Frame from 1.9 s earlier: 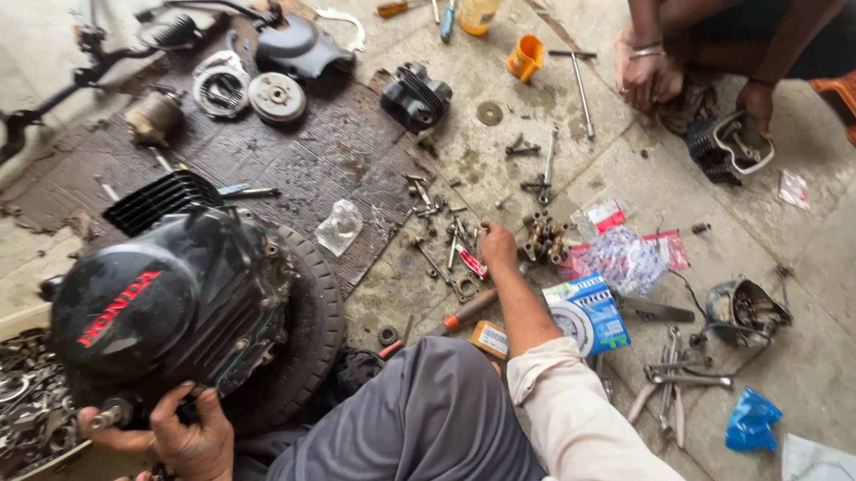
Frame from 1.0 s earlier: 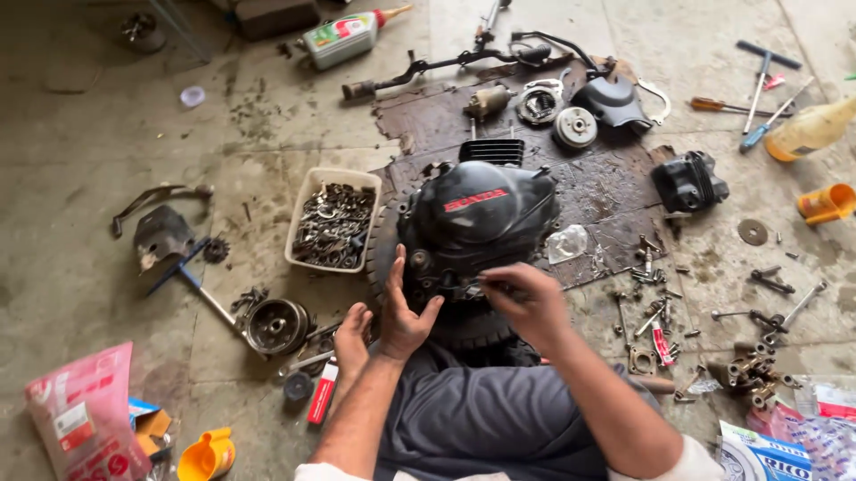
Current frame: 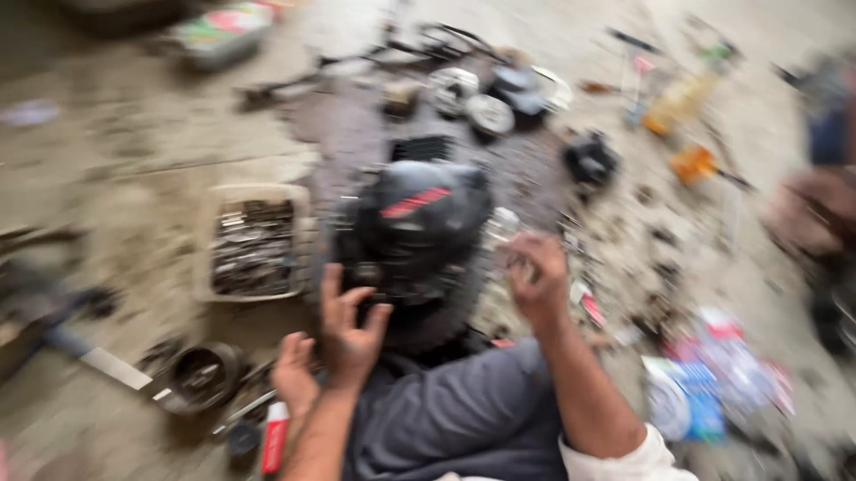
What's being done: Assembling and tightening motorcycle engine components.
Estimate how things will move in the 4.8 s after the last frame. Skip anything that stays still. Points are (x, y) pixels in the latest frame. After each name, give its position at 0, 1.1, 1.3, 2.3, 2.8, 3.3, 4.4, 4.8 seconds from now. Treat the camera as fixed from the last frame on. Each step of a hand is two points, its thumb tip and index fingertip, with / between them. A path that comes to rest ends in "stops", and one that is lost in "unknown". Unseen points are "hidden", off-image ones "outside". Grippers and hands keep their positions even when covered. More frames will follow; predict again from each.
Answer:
small steel bolt: hidden (601, 317) (601, 317) (601, 317) (604, 316) (629, 317) (353, 257) hidden
left hand: (386, 305)/(372, 292) (330, 303)/(320, 298) (329, 305)/(318, 299) unknown
right hand: (519, 262)/(509, 245) (608, 316)/(625, 305) (619, 320)/(622, 313) (606, 311)/(609, 309) (606, 311)/(614, 311) (635, 309)/(636, 310) (354, 255)/(359, 254) (357, 264)/(360, 263)

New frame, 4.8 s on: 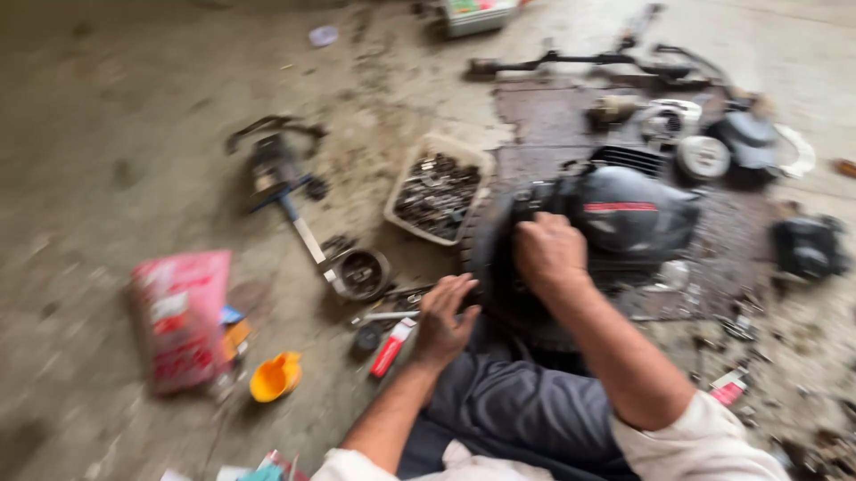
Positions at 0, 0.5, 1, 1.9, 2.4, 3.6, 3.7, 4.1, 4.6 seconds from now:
blue T-handle socket wrench: (293, 215) (293, 215) (286, 217) (287, 220) hidden (597, 119) (596, 119) (589, 136) (607, 143)
left hand: (477, 308)/(472, 281) (322, 293)/(309, 287) (317, 291)/(306, 290) (294, 273)/(292, 286) unknown
right hand: (528, 242)/(531, 242) (654, 363)/(666, 345) (724, 439)/(743, 421) (747, 463)/(765, 447) (710, 421)/(724, 396) (620, 130)/(599, 127) (618, 134)/(595, 126) (579, 149)/(601, 120) (589, 151)/(613, 110)

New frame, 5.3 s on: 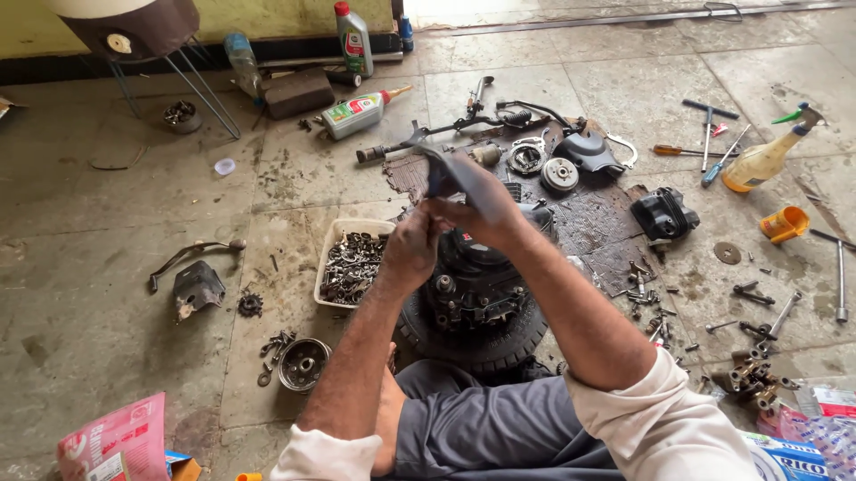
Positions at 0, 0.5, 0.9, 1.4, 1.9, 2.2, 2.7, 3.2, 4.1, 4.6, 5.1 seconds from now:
blue T-handle socket wrench: (437, 187) (443, 187) (437, 189) (431, 181) (423, 187) (424, 187) (454, 192) (453, 215) (466, 209) (461, 219) (469, 222)
left hand: (443, 218)/(442, 216) (441, 221)/(441, 224) (441, 222)/(436, 201) (433, 222)/(438, 192) (438, 233)/(438, 217) (439, 238)/(442, 234) (452, 257)/(453, 250) (465, 268)/(462, 263) (469, 263)/(468, 260) (468, 254)/(467, 245) (465, 255)/(467, 249)
right hand: (430, 207)/(431, 178) (422, 206)/(438, 170) (433, 212)/(430, 170) (444, 195)/(415, 141) (397, 182)/(432, 166) (387, 182)/(430, 170) (433, 179)/(447, 151) (436, 211)/(437, 157) (461, 232)/(449, 207) (464, 238)/(457, 211) (455, 244)/(463, 206)

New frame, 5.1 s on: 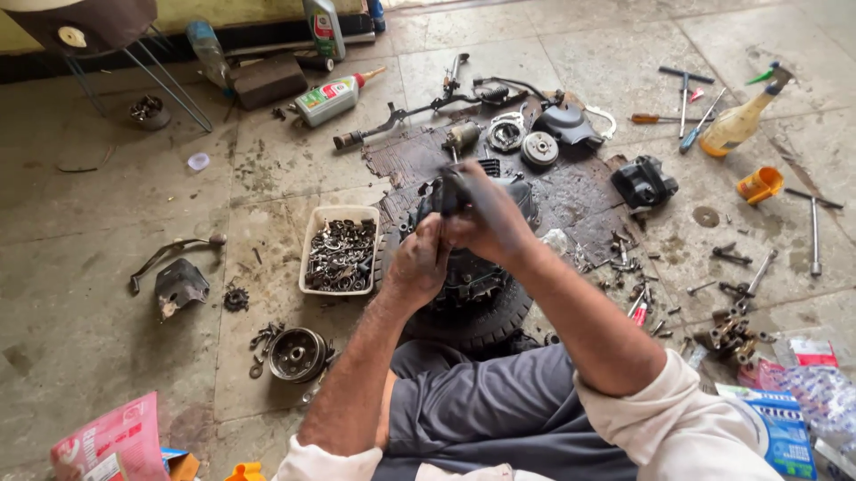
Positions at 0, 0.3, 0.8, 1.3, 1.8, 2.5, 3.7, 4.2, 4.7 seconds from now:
blue T-handle socket wrench: (448, 199) (436, 206) (438, 201) (437, 195) (434, 211) (426, 232) (485, 178) (469, 187) (495, 190)
left hand: (447, 233)/(449, 227) (445, 233)/(440, 219) (441, 232)/(449, 230) (447, 236)/(431, 195) (448, 237)/(447, 223) (444, 254)/(444, 237) (482, 238)/(482, 232) (479, 229)/(476, 220) (487, 232)/(485, 221)
right hand: (434, 222)/(440, 183) (441, 222)/(433, 203) (428, 228)/(438, 193) (437, 220)/(428, 203) (414, 233)/(415, 210) (404, 223)/(410, 194) (493, 186)/(470, 151) (491, 202)/(479, 156) (478, 210)/(468, 154)

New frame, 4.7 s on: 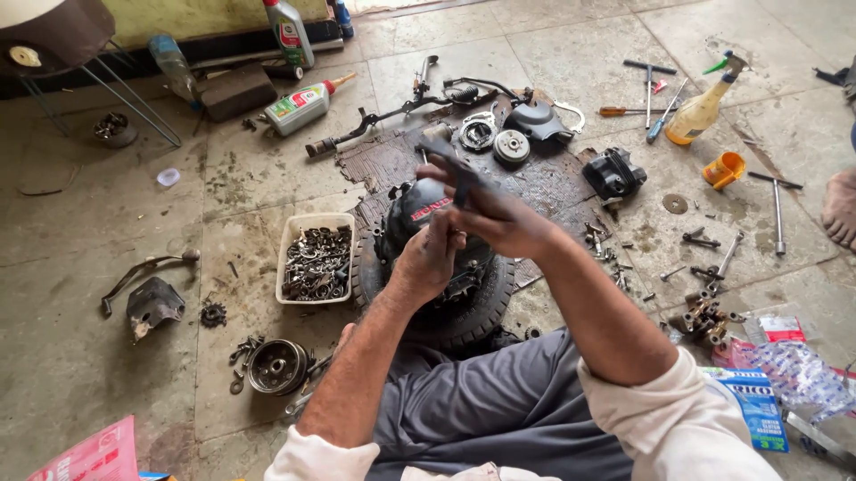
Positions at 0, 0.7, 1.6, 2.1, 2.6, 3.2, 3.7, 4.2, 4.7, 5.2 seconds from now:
blue T-handle socket wrench: (460, 192) (453, 197) (456, 201) (458, 191) (445, 215) (459, 202) (450, 224) (494, 181) (501, 178) (492, 167)
left hand: (457, 235)/(454, 223) (447, 229)/(454, 226) (451, 234)/(455, 227) (452, 233)/(453, 230) (460, 238)/(450, 219) (464, 239)/(458, 220) (459, 237)/(465, 238) (487, 219)/(494, 209) (491, 216)/(496, 200) (500, 206)/(493, 208)
right hand: (441, 213)/(429, 159) (439, 221)/(445, 187) (441, 217)/(454, 192) (438, 221)/(443, 157) (446, 200)/(449, 174) (448, 217)/(436, 177) (430, 218)/(401, 203) (521, 146)/(457, 180) (532, 147)/(474, 161) (492, 177)/(476, 160)

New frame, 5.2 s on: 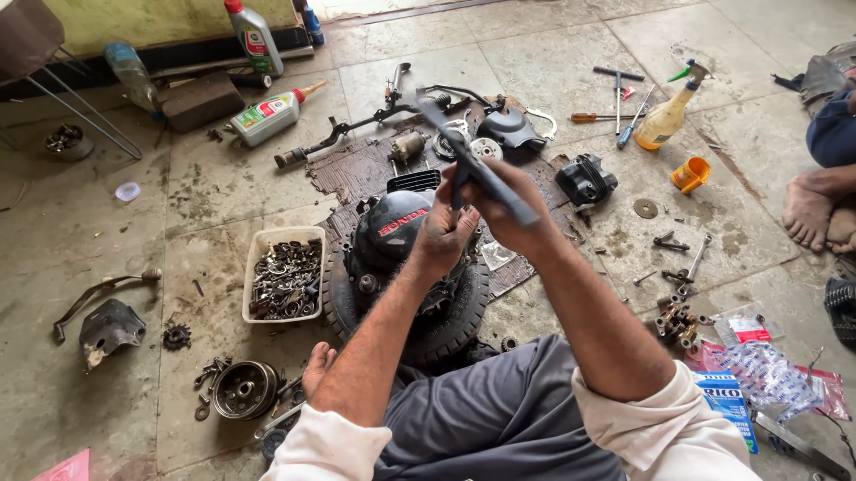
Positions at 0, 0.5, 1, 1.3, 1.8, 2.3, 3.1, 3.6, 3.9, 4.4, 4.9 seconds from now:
blue T-handle socket wrench: (463, 178) (473, 187) (467, 188) (467, 190) (462, 196) (462, 199) (475, 197) (472, 187) (470, 205) (473, 199) (469, 191)
left hand: (474, 215)/(467, 218) (472, 221)/(466, 218) (475, 218)/(463, 197) (474, 226)/(468, 207) (465, 226)/(459, 199) (475, 224)/(467, 218) (475, 226)/(465, 195) (470, 224)/(463, 208) (476, 219)/(468, 206) (365, 221)/(318, 184) (387, 142)/(394, 106)
right hand: (460, 190)/(444, 173) (460, 203)/(444, 186) (456, 208)/(459, 187) (454, 217)/(440, 189) (444, 221)/(447, 191) (453, 221)/(463, 193) (464, 217)/(459, 176) (463, 210)/(457, 152) (468, 198)/(463, 140) (442, 203)/(484, 187) (489, 207)/(438, 169)

